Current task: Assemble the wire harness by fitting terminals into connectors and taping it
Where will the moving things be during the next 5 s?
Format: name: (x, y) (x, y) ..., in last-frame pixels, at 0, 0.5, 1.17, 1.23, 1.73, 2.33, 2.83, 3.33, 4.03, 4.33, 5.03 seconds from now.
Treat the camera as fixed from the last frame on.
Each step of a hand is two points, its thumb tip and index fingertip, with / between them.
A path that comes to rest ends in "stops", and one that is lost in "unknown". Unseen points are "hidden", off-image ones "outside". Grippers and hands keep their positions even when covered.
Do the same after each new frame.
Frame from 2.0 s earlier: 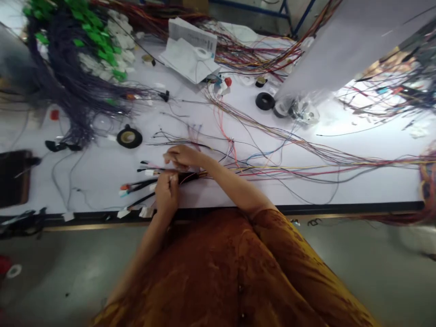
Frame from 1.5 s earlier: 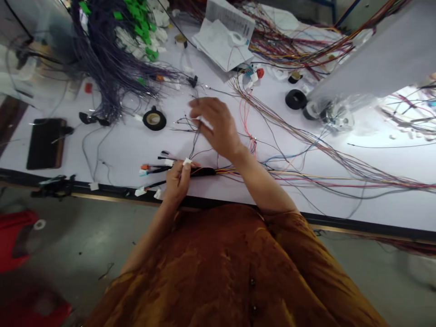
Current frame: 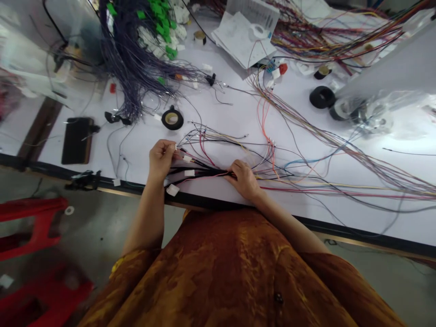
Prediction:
left hand: (174, 146)/(175, 146) (178, 150)/(176, 147) (194, 181)/(204, 173) (193, 181)/(204, 172) (194, 183)/(205, 171) (173, 184)/(188, 168) (214, 178)/(218, 162) (222, 173)/(222, 160) (218, 173)/(218, 164) (220, 173)/(220, 164) (217, 146)/(212, 137)
right hand: (224, 174)/(226, 174) (224, 178)/(219, 169) (224, 179)/(221, 161) (228, 174)/(225, 157) (230, 164)/(228, 156) (226, 169)/(222, 162) (226, 169)/(222, 161) (229, 170)/(223, 161) (238, 167)/(231, 164) (284, 154)/(276, 153) (258, 132)/(254, 133)

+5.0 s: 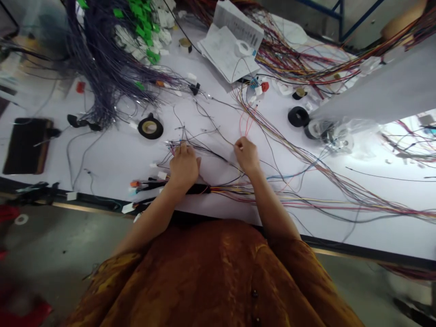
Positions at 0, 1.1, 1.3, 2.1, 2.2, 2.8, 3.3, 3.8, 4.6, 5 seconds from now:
left hand: (198, 158)/(193, 149) (173, 137)/(173, 137) (202, 145)/(205, 147) (210, 123)/(207, 123) (210, 120)/(207, 121) (191, 139)/(186, 148) (187, 138)/(185, 147) (194, 116)/(189, 127) (190, 123)/(184, 135) (186, 140)/(183, 153)
right hand: (239, 146)/(236, 147) (256, 139)/(249, 146) (250, 147)/(241, 150) (235, 160)/(227, 160) (233, 161)/(225, 160) (245, 150)/(239, 157) (234, 155)/(232, 154) (224, 163)/(223, 161) (249, 148)/(236, 156) (262, 141)/(248, 155)

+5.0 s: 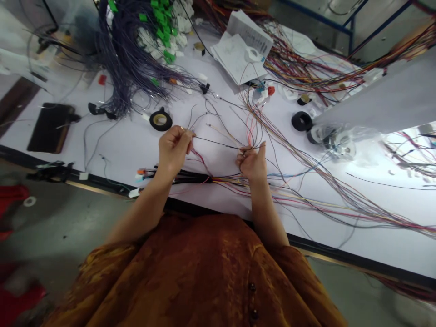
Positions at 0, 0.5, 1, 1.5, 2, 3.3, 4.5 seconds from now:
multicolored wire harness with black taped branches: (210, 180) (207, 180) (202, 179) (200, 176) (201, 175) (198, 175) (206, 177)
left hand: (193, 129)/(189, 142) (190, 140)/(187, 150) (168, 148)/(167, 140) (162, 137)/(167, 139) (176, 137)/(175, 145) (180, 142)/(181, 142) (172, 143)/(172, 144)
right hand: (264, 139)/(250, 152) (270, 131)/(263, 139) (186, 144)/(187, 141) (184, 146)/(186, 150) (184, 146)/(184, 149) (183, 152)/(182, 157) (228, 145)/(225, 146)

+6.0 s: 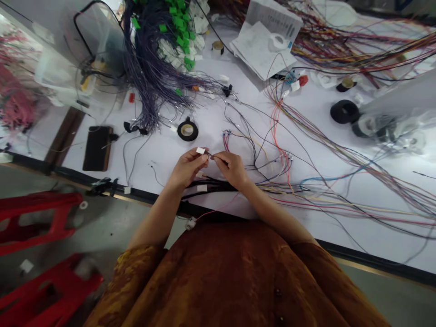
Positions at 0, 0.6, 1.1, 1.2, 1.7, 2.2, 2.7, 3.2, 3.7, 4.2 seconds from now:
black tape roll with tan core: (187, 131) (187, 131) (217, 133) (223, 141) (223, 152) (228, 151) (225, 148) (215, 151) (225, 174) (235, 156)
multicolored wire harness with black taped branches: (235, 187) (240, 187) (237, 187) (238, 186) (237, 188) (238, 187) (240, 186) (224, 187) (224, 187) (241, 187)
left hand: (208, 155)/(207, 150) (211, 154)/(208, 160) (209, 154)/(208, 158) (209, 153)/(209, 156) (210, 153)/(208, 152) (211, 155)/(209, 154) (206, 150)/(206, 147) (209, 150)/(208, 150) stops
right hand: (215, 158)/(211, 163) (201, 132)/(203, 137) (218, 129)/(210, 123) (224, 136)/(216, 131) (224, 148)/(219, 140) (230, 144)/(225, 142) (225, 143)/(219, 139) (213, 173)/(212, 168) (227, 175)/(225, 161) (237, 155)/(239, 147)

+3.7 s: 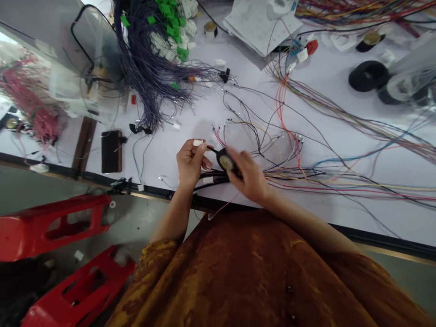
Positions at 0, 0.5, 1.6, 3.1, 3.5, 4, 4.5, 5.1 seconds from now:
black tape roll with tan core: (228, 163) (239, 145) (237, 161) (254, 167) (247, 151) (262, 153) (254, 164) (254, 166)
multicolored wire harness with black taped branches: (228, 177) (247, 176) (243, 175) (251, 174) (251, 177) (250, 176) (246, 177) (246, 178)
left hand: (207, 142)/(205, 143) (209, 145)/(208, 144) (224, 136)/(224, 143) (246, 151)/(242, 154) (243, 168)/(249, 164) (233, 150)/(231, 152) (244, 152)/(240, 155) (245, 159)/(244, 160)
right hand: (230, 165)/(227, 151) (240, 143)/(241, 135) (247, 177)/(241, 167) (252, 165)/(255, 164) (249, 150)/(251, 151) (257, 151)/(258, 139) (245, 165)/(245, 150) (249, 162)/(247, 159)

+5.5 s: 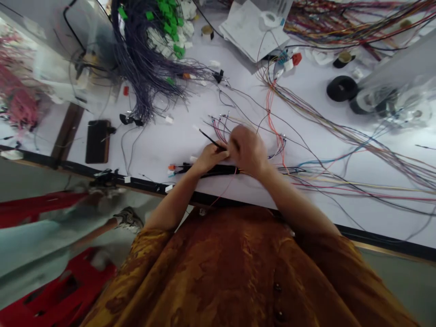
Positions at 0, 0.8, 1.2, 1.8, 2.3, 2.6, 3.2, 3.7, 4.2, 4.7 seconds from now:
black tape roll with tan core: (251, 146) (277, 119) stops
multicolored wire harness with black taped branches: (233, 170) (234, 169) (234, 168) (234, 169) (234, 169) (253, 173) (251, 166) (252, 169) (252, 172) (253, 174)
left hand: (231, 150)/(229, 150) (227, 140)/(226, 147) (229, 144)/(227, 147) (217, 160)/(219, 145) (231, 156)/(230, 158) (232, 160)/(233, 159) (217, 223)/(218, 215) (203, 176)/(209, 170) (226, 127)/(233, 135) (225, 132)/(234, 142)
right hand: (224, 140)/(224, 140) (230, 153)/(228, 156) (228, 148)/(226, 150) (279, 162)/(280, 153) (364, 178)/(377, 167) (369, 177)/(384, 166) (214, 206)/(210, 194) (317, 168)/(307, 173) (299, 205)/(289, 211) (245, 146)/(247, 148)

